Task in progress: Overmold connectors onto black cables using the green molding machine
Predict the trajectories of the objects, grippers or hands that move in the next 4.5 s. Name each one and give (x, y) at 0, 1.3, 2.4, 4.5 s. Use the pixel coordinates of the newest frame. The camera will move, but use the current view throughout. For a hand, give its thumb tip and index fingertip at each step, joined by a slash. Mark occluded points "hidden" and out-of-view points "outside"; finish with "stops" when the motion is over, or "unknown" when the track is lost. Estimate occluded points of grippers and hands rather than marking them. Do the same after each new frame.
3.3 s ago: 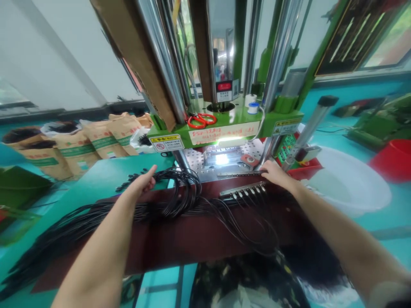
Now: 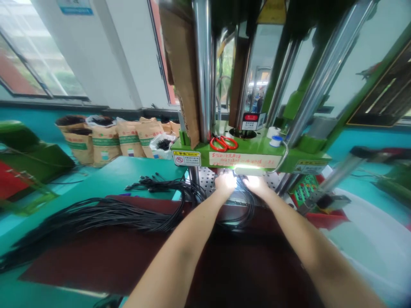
right hand: (246, 178)/(245, 175) (241, 176)/(240, 177) (238, 178)/(236, 178) outside/(315, 275)

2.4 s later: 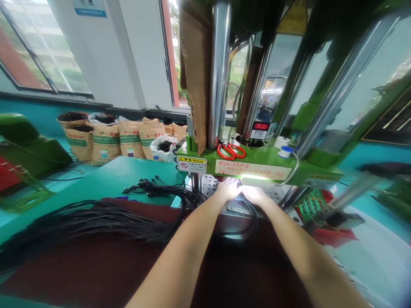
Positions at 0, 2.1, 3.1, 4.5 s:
bunch of black cables: (249, 224) (251, 236) stops
right hand: (241, 187)/(239, 187) outside/(324, 301) outside outside

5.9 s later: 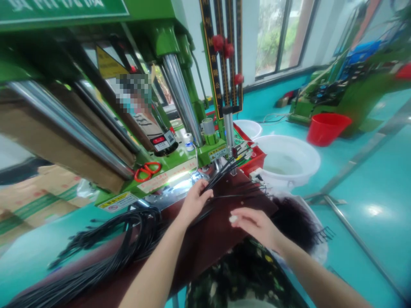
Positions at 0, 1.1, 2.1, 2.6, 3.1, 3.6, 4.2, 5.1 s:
metal connector fixture bar: hidden hidden hidden hidden hidden hidden (217, 187) (236, 193)
bunch of black cables: (207, 188) (217, 207) (228, 246) (236, 251) (239, 265) (225, 262) (216, 262) (226, 262)
left hand: (212, 191)/(208, 190) (215, 213)/(216, 222) (237, 221)/(235, 228) (249, 220)/(249, 224) (255, 227)/(257, 237) (229, 209)/(232, 216) (214, 208)/(213, 215) (243, 213)/(237, 217)
right hand: (237, 220)/(232, 214) (232, 173)/(223, 171) (217, 205)/(209, 208) (225, 207)/(220, 211) (233, 229)/(219, 220) (214, 195)/(205, 192) (225, 192)/(225, 193) (243, 203)/(237, 200)

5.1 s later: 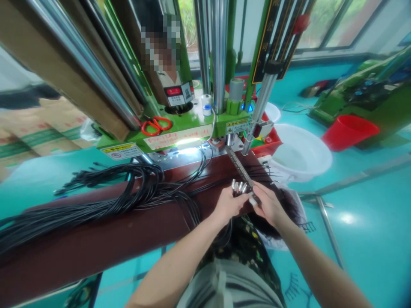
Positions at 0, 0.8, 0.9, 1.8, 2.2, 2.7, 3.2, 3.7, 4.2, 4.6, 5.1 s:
metal connector fixture bar: (243, 174) (242, 170) (242, 170) (237, 170) (236, 172) (237, 175) (235, 177) (233, 177) (234, 177) (231, 178) (230, 182)
left hand: (251, 194)/(243, 196) (247, 190)/(238, 193) (247, 190)/(240, 193) (242, 185)/(234, 191) (241, 185)/(232, 191) (222, 177)/(221, 183) (231, 180)/(231, 191) (231, 181)/(231, 191) (216, 177)/(223, 186) (222, 180)/(220, 189) (224, 181)/(220, 192)
right hand: (253, 185)/(246, 180) (253, 186)/(248, 177) (254, 186)/(248, 177) (251, 187)/(246, 179) (250, 188)/(244, 181) (249, 188)/(243, 181) (248, 190)/(242, 183) (247, 191)/(242, 184) (247, 190)/(242, 184) (247, 192)/(241, 184) (244, 195)/(238, 186)

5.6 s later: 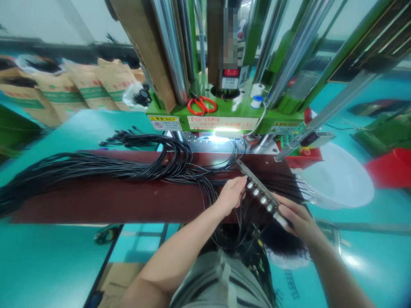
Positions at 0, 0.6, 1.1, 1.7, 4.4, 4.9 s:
metal connector fixture bar: (259, 186) (258, 187) (260, 172) (236, 159) (241, 158) (241, 158)
bunch of black cables: (229, 162) (229, 162) (229, 162) (229, 162) (235, 151) (234, 145)
bunch of black cables: (243, 229) (243, 232) (240, 212) (233, 191) (233, 171) (233, 171)
left hand: (247, 176)/(243, 189) (243, 172)/(244, 185) (233, 186)/(235, 188) (210, 162)/(211, 167) (233, 131)/(236, 135) (234, 122)/(240, 120)
right hand: (277, 204)/(268, 194) (278, 207)/(269, 195) (277, 181)/(272, 176) (255, 152)/(251, 150) (247, 109)/(247, 110) unknown

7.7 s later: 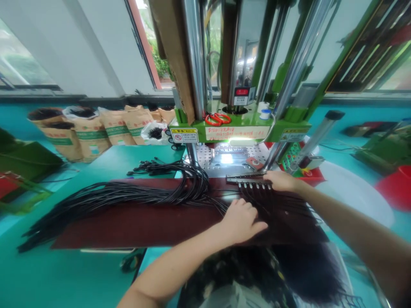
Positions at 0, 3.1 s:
bunch of black cables: (252, 205) (242, 186)
left hand: (268, 225)/(258, 222) (231, 151)/(228, 153)
right hand: (272, 183)/(266, 183) (240, 155)/(238, 154)

